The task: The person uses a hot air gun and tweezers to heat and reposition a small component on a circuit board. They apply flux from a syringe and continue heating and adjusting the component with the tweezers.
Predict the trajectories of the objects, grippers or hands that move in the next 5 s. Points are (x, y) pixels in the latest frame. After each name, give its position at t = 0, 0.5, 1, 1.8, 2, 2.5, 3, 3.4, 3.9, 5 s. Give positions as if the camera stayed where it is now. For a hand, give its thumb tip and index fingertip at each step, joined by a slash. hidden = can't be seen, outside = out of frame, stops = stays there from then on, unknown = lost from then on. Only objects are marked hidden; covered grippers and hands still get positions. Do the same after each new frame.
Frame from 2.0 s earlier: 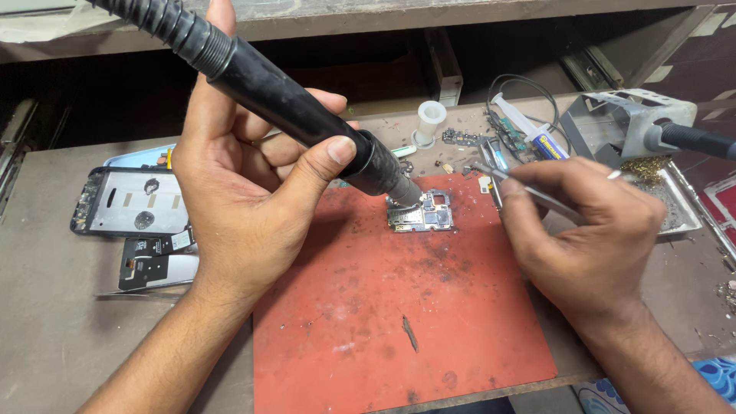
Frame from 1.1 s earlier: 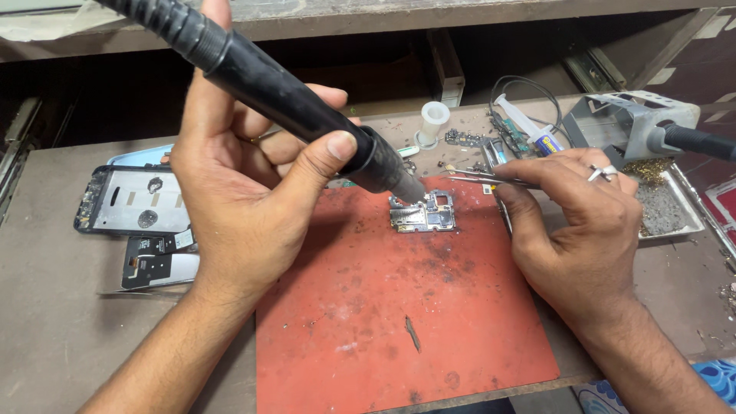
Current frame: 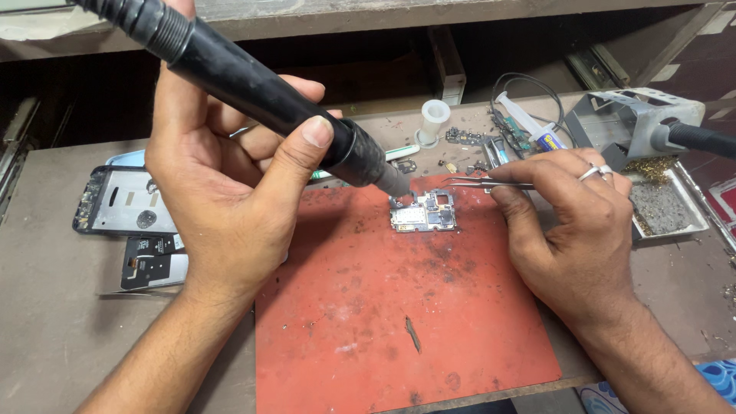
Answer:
black hot air gun: (276, 102) (271, 113) (285, 120) (279, 116) (279, 117) (269, 107) (277, 101) (282, 100) (282, 102) (286, 104)
curved metal tweezers: (506, 185) (473, 201) (460, 214) (454, 220) (454, 220) (505, 175) (503, 181) (478, 193) (477, 193) (464, 221)
left hand: (319, 114)/outside (309, 123)/(200, 11) (321, 135)/(221, 20) (314, 130)/(204, 17) (318, 130)/(208, 13) (304, 115)/(177, 7) (314, 110)/(171, 7) (313, 109)/(164, 2) (315, 115)/(171, 8) (322, 109)/outside
right hand: (500, 189)/(500, 185) (474, 207)/(479, 200) (465, 221)/(466, 211) (463, 224)/(461, 218) (462, 223)/(462, 217) (508, 183)/(510, 167) (499, 189)/(495, 176) (485, 201)/(480, 188) (488, 204)/(480, 189) (499, 224)/(473, 216)

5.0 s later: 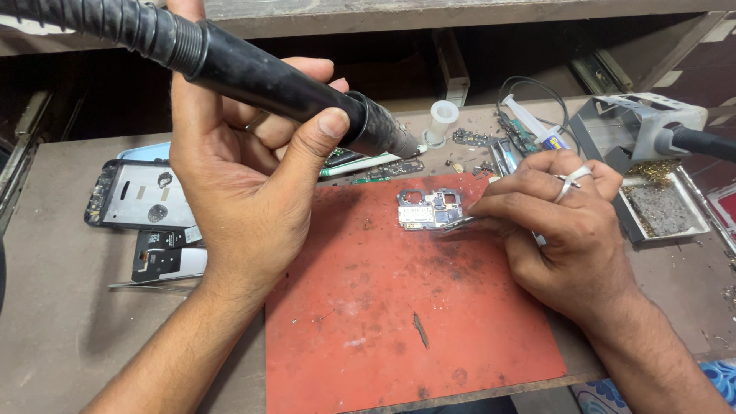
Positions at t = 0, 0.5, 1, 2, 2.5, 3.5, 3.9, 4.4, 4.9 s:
black hot air gun: (301, 99) (302, 100) (311, 104) (314, 107) (314, 106) (315, 108) (318, 105) (321, 105) (325, 109)
curved metal tweezers: (471, 220) (468, 221) (465, 222) (467, 220) (478, 214) (499, 210) (518, 194) (527, 205) (516, 210)
small phone circuit board: (430, 210) (429, 210) (431, 204) (432, 198) (434, 194) (437, 225) stops
left hand: (337, 105)/outside (338, 109)/outside (342, 116)/(227, 2) (346, 122)/(235, 9) (349, 116)/outside (346, 124)/(221, 4) (348, 122)/(222, 2) (354, 119)/outside (356, 121)/outside
right hand: (507, 223)/(481, 215) (513, 226)/(482, 218) (493, 222)/(475, 221) (502, 230)/(480, 225) (522, 220)/(492, 215) (550, 210)/(522, 208) (530, 198)/(530, 195) (533, 208)/(539, 195) (522, 212)/(523, 197)

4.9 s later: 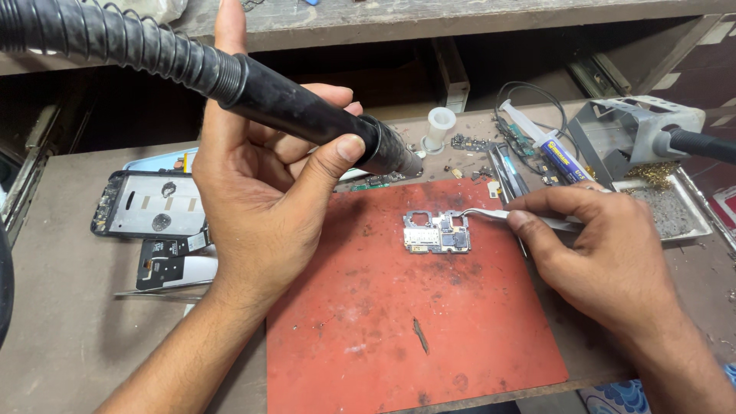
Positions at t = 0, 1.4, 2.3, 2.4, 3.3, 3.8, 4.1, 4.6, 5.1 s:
curved metal tweezers: (515, 216) (538, 194) (505, 233) (524, 219) (447, 215) (481, 177) (469, 191) (491, 221) (490, 221)
small phone circuit board: (436, 232) (483, 194) (439, 234) (439, 234) (430, 224) stops
right hand: (521, 219)/(522, 203) (564, 206)/(560, 194) (534, 258)/(532, 231) (547, 221)/(541, 211) (480, 216)/(455, 220) (503, 179)/(494, 176) (488, 193)/(484, 191) (526, 215)/(509, 208) (517, 217)/(503, 212)

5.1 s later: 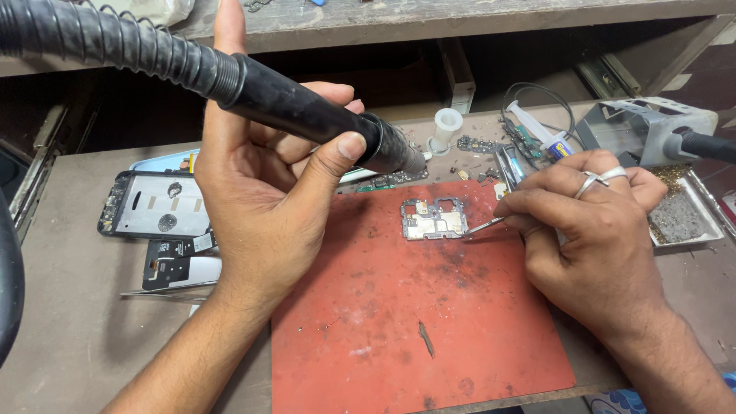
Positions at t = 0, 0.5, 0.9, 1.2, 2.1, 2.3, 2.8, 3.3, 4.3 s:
black hot air gun: (322, 121) (318, 117) (308, 110) (308, 112) (310, 110) (311, 111) (315, 118) (319, 129) (332, 139)
curved metal tweezers: (499, 221) (529, 185) (530, 190) (517, 228) stops
flux syringe with blue label: (552, 141) (552, 141) (552, 141) (552, 141) (583, 119) (622, 76) (592, 132) (581, 152) (560, 176)
left hand: (355, 130)/(227, 16) (353, 125)/(214, 10) (347, 118)/(183, 13) (345, 119)/(184, 8) (350, 116)/(186, 3) (345, 120)/(192, 12) (342, 127)/(208, 17) (345, 131)/(224, 10) (355, 146)/(250, 34)
right hand: (524, 216)/(510, 211) (535, 192)/(535, 180) (538, 204)/(529, 188) (559, 168)/(553, 152) (588, 146)/(603, 100) (604, 118)/(689, 22) (561, 168)/outside (550, 181)/(684, 87) (533, 200)/(662, 121)

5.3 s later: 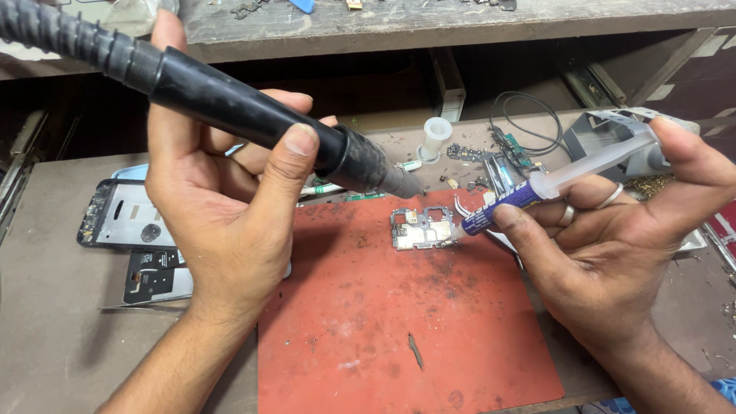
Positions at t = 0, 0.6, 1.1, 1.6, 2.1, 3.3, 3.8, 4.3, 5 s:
black hot air gun: (278, 128) (274, 126) (272, 127) (270, 128) (270, 128) (255, 117) (250, 117) (260, 121) (260, 123)
flux syringe with blue label: (538, 187) (529, 190) (519, 195) (513, 196) (524, 194) (489, 149) (477, 153) stops
left hand: (301, 130)/(172, 33) (297, 125)/(162, 30) (299, 122)/(167, 17) (296, 124)/(165, 21) (295, 125)/(167, 27) (273, 116)/(152, 23) (271, 115)/(159, 24) (280, 121)/(161, 25) (279, 121)/(162, 26)
right hand: (515, 209)/(638, 140) (504, 215)/(631, 140) (493, 216)/(610, 140) (491, 218)/(607, 142) (497, 221)/(612, 146) (473, 179)/(572, 97) (457, 179)/(558, 98) (456, 183)/(552, 95) (453, 181)/(551, 94)

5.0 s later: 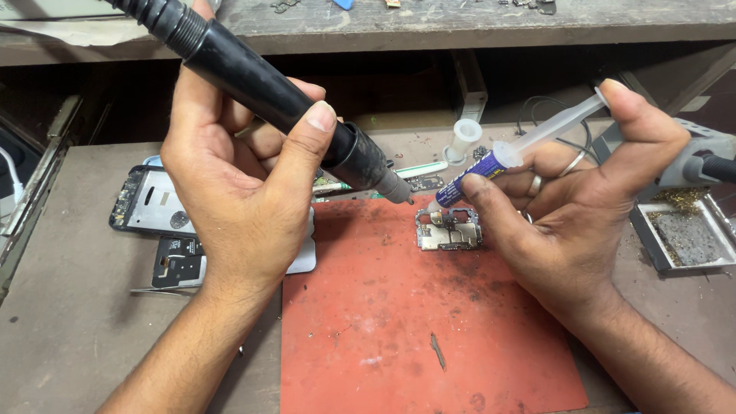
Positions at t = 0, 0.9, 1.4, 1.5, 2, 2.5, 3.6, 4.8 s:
black hot air gun: (297, 115) (298, 115) (300, 116) (299, 116) (280, 101) (285, 103) (290, 111) (297, 115)
flux syringe with blue label: (505, 155) (505, 154) (506, 155) (510, 154) (508, 163) (508, 168) stops
left hand: (316, 113)/(211, 19) (319, 112)/(211, 14) (319, 112)/(211, 14) (319, 114)/(209, 15) (303, 96)/(183, 3) (311, 100)/(189, 7) (308, 109)/(209, 22) (314, 113)/(212, 19)
right hand: (481, 181)/(591, 96) (482, 179)/(594, 102) (483, 181)/(592, 102) (486, 181)/(600, 101) (487, 190)/(597, 102) (487, 193)/(599, 102) (485, 194)/(598, 112) (487, 198)/(597, 118)

